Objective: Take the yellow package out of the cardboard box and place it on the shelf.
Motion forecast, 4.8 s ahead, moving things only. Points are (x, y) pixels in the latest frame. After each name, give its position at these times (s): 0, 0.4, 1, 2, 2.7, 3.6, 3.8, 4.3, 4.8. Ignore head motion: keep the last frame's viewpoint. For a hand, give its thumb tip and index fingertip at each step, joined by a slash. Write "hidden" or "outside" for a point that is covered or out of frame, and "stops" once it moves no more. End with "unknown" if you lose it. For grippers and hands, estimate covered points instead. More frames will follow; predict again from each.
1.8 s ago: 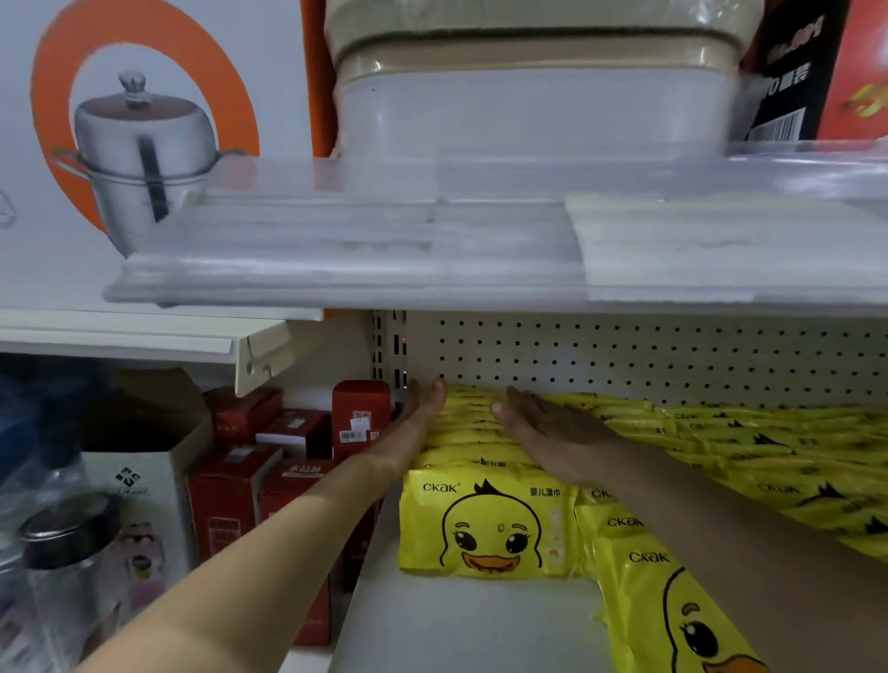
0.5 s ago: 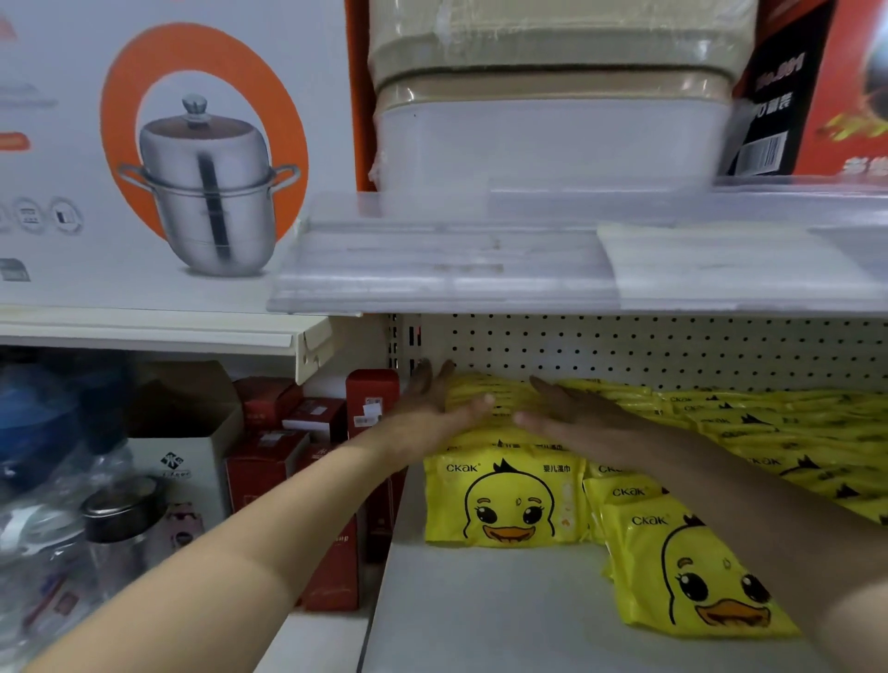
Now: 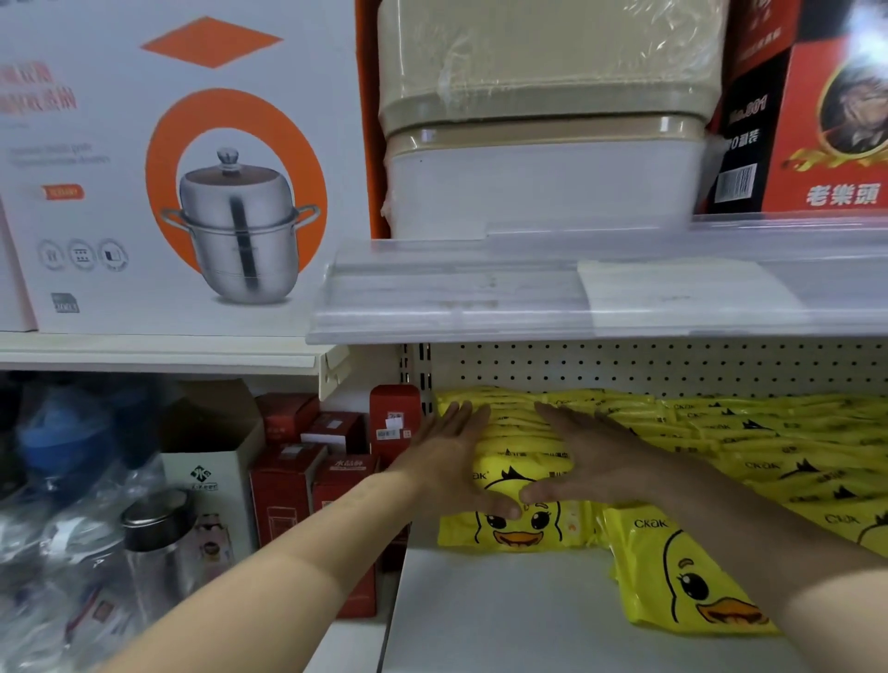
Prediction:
row of yellow duck wipe packs: (680, 534) (680, 534) (680, 534) (680, 534) (712, 537) (660, 486) (657, 480) stops
left hand: (516, 514)/(489, 402) (503, 539)/(494, 406) (490, 543)/(495, 402) (488, 539)/(484, 398) (692, 608)/(652, 432) (641, 537)/(618, 395) (638, 531)/(609, 393) (635, 532)/(608, 398) (635, 534)/(605, 403)
right hand: (520, 500)/(537, 400) (529, 525)/(531, 401) (527, 529)/(523, 398) (534, 498)/(541, 381) (759, 609)/(698, 437) (682, 540)/(640, 402) (680, 534)/(637, 398) stops

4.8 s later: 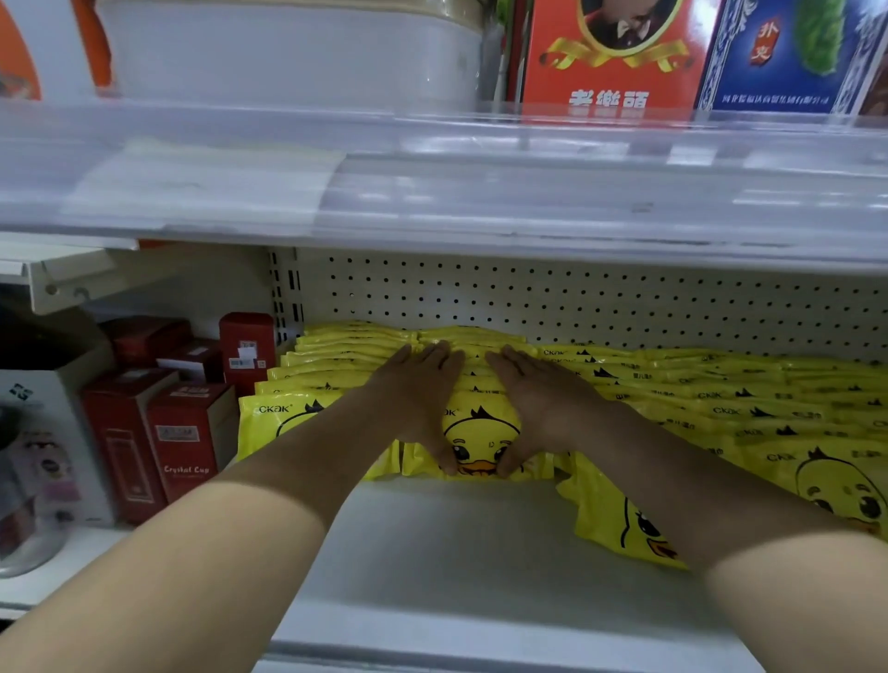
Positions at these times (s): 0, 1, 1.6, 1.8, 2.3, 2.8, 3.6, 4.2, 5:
row of yellow duck wipe packs: (308, 402) (308, 402) (308, 402) (308, 402) (324, 416) (316, 412) stops
row of yellow duck wipe packs: (477, 420) (476, 422) (457, 431) (450, 430) (450, 430) (464, 436) (485, 430) (456, 419) (456, 419)
row of yellow duck wipe packs: (641, 472) (641, 472) (641, 472) (641, 472) (641, 472) (641, 472) (641, 472) (669, 485) (635, 451)
left hand: (455, 472)/(462, 345) (454, 469)/(462, 347) (411, 468)/(413, 311) (320, 463)/(340, 311) (287, 473)/(345, 341) (442, 494)/(455, 356) (456, 462)/(476, 382) (626, 528)/(603, 375) (624, 510)/(601, 362)
right hand: (494, 473)/(488, 344) (494, 471)/(488, 344) (467, 475)/(483, 333) (392, 468)/(415, 330) (344, 472)/(356, 343) (502, 498)/(507, 361) (494, 459)/(487, 387) (700, 539)/(697, 402) (662, 514)/(634, 363)

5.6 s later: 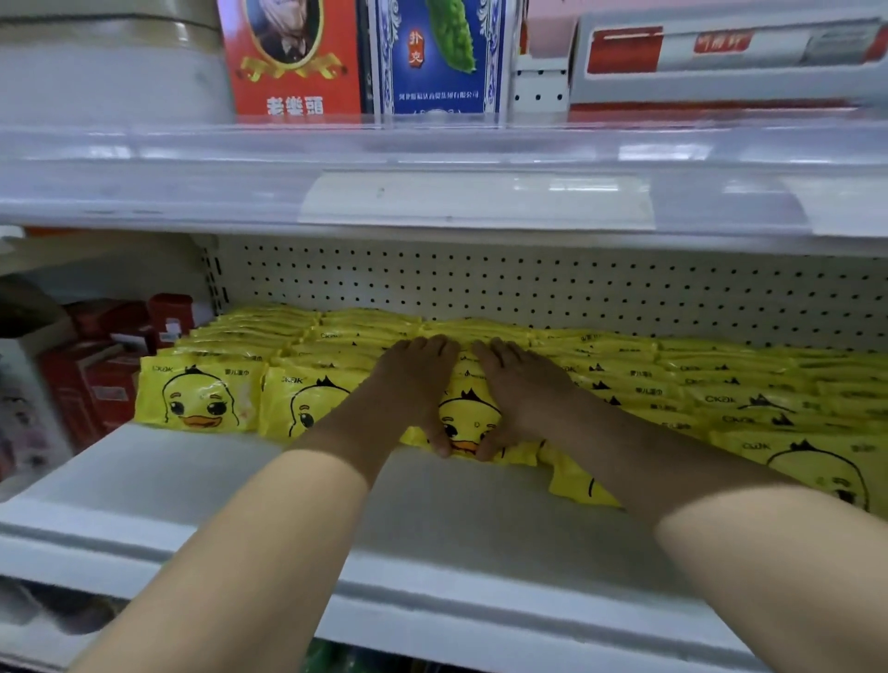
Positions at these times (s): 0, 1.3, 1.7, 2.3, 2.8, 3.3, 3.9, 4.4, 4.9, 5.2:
row of yellow duck wipe packs: (469, 405) (468, 398) (467, 404) (471, 401) (475, 400) (444, 394) stops
row of yellow duck wipe packs: (604, 437) (604, 437) (604, 437) (604, 437) (604, 437) (637, 444) (622, 416) (613, 401) (612, 408) (609, 410)
left hand: (446, 452)/(452, 338) (445, 450)/(456, 331) (421, 454)/(444, 321) (433, 456)/(447, 325) (453, 456)/(468, 323) (621, 489)/(613, 345) (595, 475)/(596, 337) (590, 452)/(589, 326) (571, 456)/(594, 330) (565, 464)/(592, 335)
right hand: (473, 456)/(478, 334) (474, 451)/(477, 334) (495, 468)/(493, 338) (494, 464)/(493, 339) (491, 451)/(502, 333) (669, 487)/(662, 355) (642, 474)/(637, 347) (629, 450)/(631, 335) (662, 458)/(644, 338) (637, 468)/(629, 338)

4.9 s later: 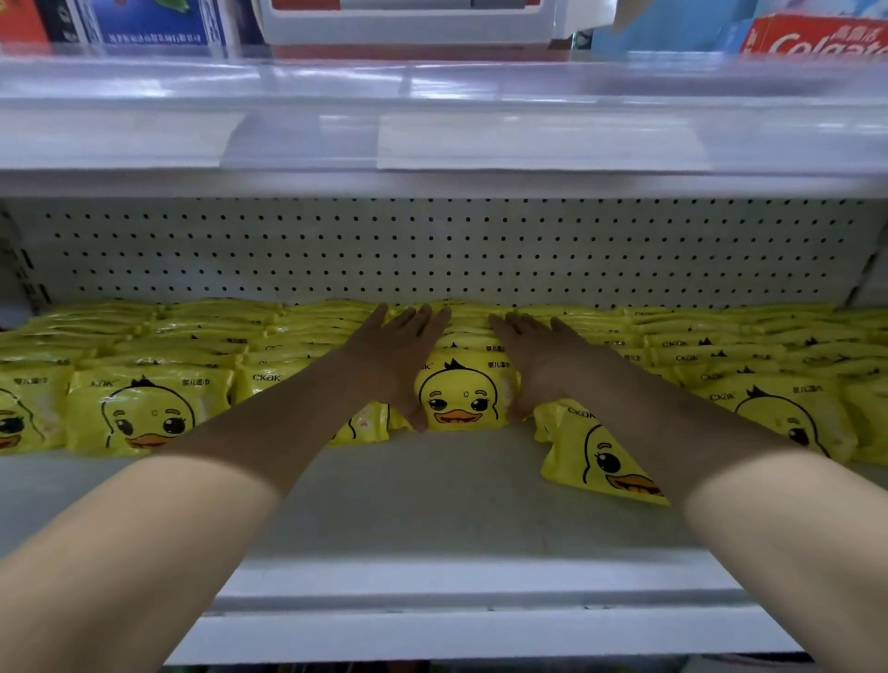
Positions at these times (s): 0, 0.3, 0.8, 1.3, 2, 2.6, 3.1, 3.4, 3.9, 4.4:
row of yellow duck wipe packs: (459, 379) (455, 381) (452, 379) (434, 374) stops
row of yellow duck wipe packs: (604, 433) (604, 433) (604, 433) (642, 430) (630, 412) (608, 401) (588, 382) (585, 380) stops
left hand: (425, 431)/(445, 304) (417, 440)/(444, 309) (408, 433)/(444, 302) (596, 463)/(609, 348) (606, 465)/(579, 352) (583, 462)/(580, 320) (566, 436)/(566, 306) (565, 435)/(566, 315) (562, 429)/(563, 314) (566, 433)/(584, 303)
right hand: (509, 422)/(493, 309) (483, 435)/(479, 309) (479, 425)/(479, 306) (632, 426)/(625, 315) (645, 473)/(623, 342) (624, 455)/(603, 326) (606, 429)/(594, 309) (611, 431)/(592, 309) (614, 422)/(589, 308) (618, 428)/(596, 310)

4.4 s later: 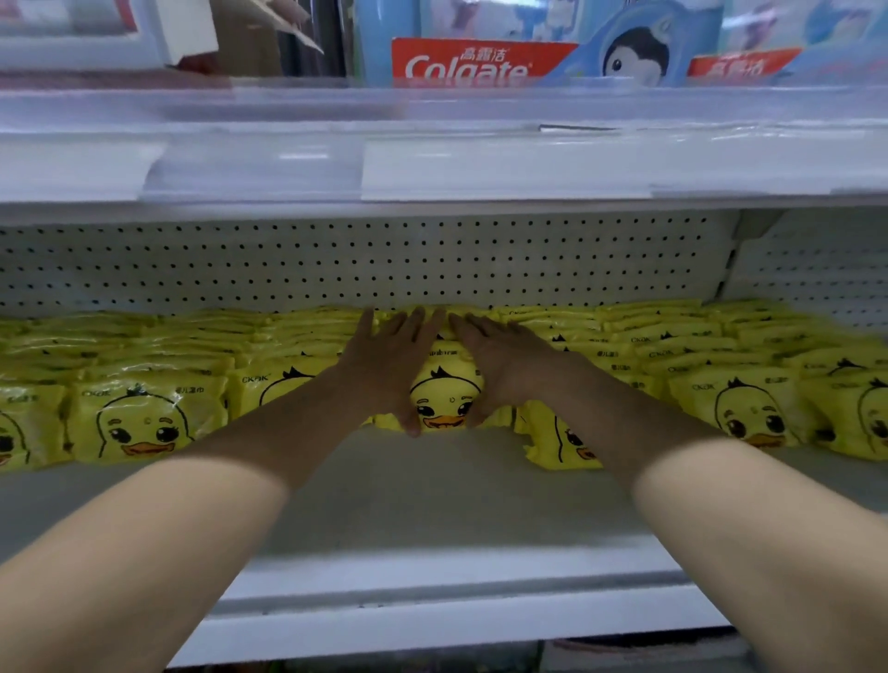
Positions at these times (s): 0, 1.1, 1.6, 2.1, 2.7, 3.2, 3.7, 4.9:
row of yellow duck wipe packs: (443, 382) (414, 378) stops
row of yellow duck wipe packs: (576, 413) (599, 392) (592, 384) (581, 371) (593, 372) (588, 372) (590, 376) (610, 364)
left hand: (418, 434)/(437, 305) (572, 445)/(560, 318) (565, 443)/(549, 308) (552, 423)/(544, 306) (563, 419)/(555, 300) (532, 428)/(551, 306) (549, 432)/(555, 307) (677, 418)/(639, 294)
right hand: (465, 427)/(453, 311) (622, 436)/(601, 317) (614, 436)/(596, 311) (600, 420)/(583, 306) (595, 416)/(583, 308) (624, 420)/(602, 309) (610, 422)/(605, 310) (702, 373)/(684, 275)

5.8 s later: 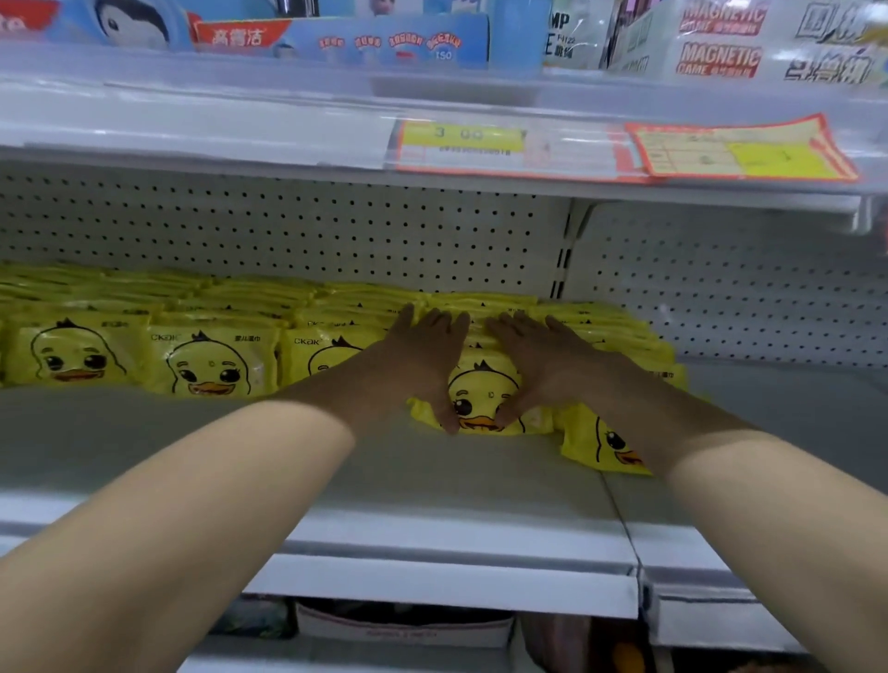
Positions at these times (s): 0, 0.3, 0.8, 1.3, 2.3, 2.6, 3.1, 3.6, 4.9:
row of yellow duck wipe packs: (480, 377) (482, 379) (481, 365) (478, 359) (479, 357) (478, 358) (485, 358) stops
row of yellow duck wipe packs: (617, 413) (617, 413) (617, 413) (617, 413) (617, 413) (617, 413) (617, 413) (635, 420) (619, 397)
left hand: (455, 433)/(463, 308) (458, 426)/(469, 306) (458, 411)/(472, 295) (455, 399)/(469, 291) (456, 405)/(471, 291) (458, 403)/(469, 288) (546, 414)/(533, 289) (621, 484)/(609, 350) (603, 453)/(605, 325)
right hand: (495, 425)/(489, 314) (502, 431)/(495, 315) (500, 413)/(493, 302) (494, 402)/(492, 296) (496, 401)/(495, 293) (495, 397)/(494, 292) (571, 391)/(560, 294) (686, 485)/(642, 351) (643, 460)/(617, 332)

